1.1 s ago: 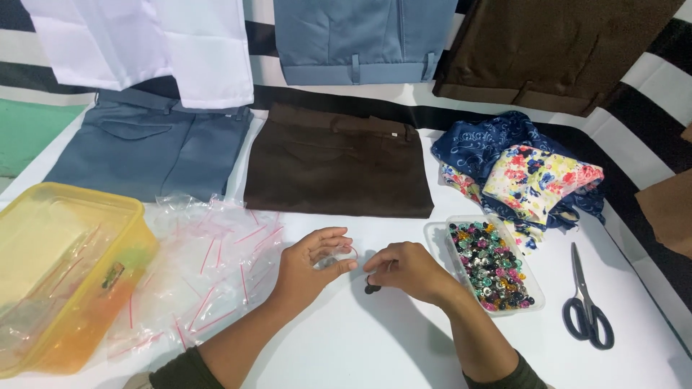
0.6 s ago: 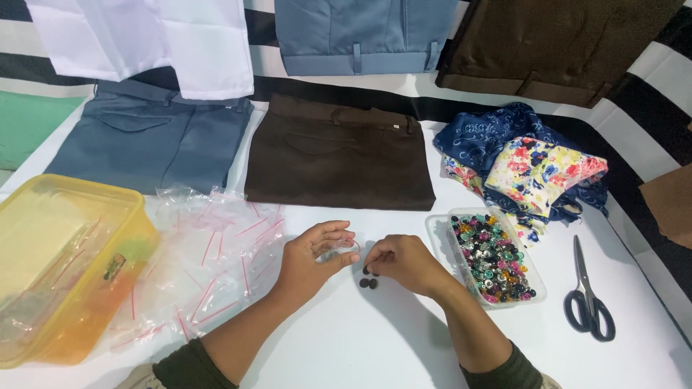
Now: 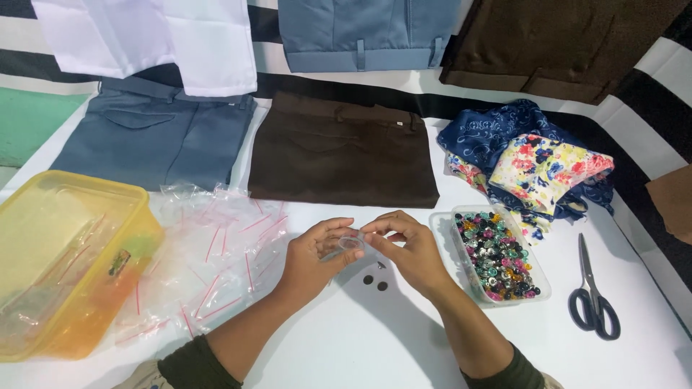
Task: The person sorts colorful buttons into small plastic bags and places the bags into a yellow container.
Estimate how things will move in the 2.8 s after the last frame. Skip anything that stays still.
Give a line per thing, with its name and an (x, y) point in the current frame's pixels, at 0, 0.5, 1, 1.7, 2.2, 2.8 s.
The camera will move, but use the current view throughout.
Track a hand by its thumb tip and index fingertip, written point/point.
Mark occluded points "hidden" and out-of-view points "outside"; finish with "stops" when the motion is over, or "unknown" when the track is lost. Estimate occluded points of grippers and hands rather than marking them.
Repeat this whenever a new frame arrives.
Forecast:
small grey button: (381, 265) (379, 266) (372, 221) hidden hidden hidden
dark round button: (368, 280) (368, 280) (368, 280) (368, 282) (357, 246) hidden
left hand: (361, 254)/(351, 221) (359, 250)/(351, 220) (366, 261)/(350, 217) (358, 251)/(343, 213) (365, 260)/(353, 218) (349, 236)/(345, 210)
right hand: (365, 237)/(362, 229) (380, 266)/(377, 263) (376, 220)/(374, 216) (369, 279)/(363, 276) (367, 235)/(362, 229) (382, 280)/(377, 286)

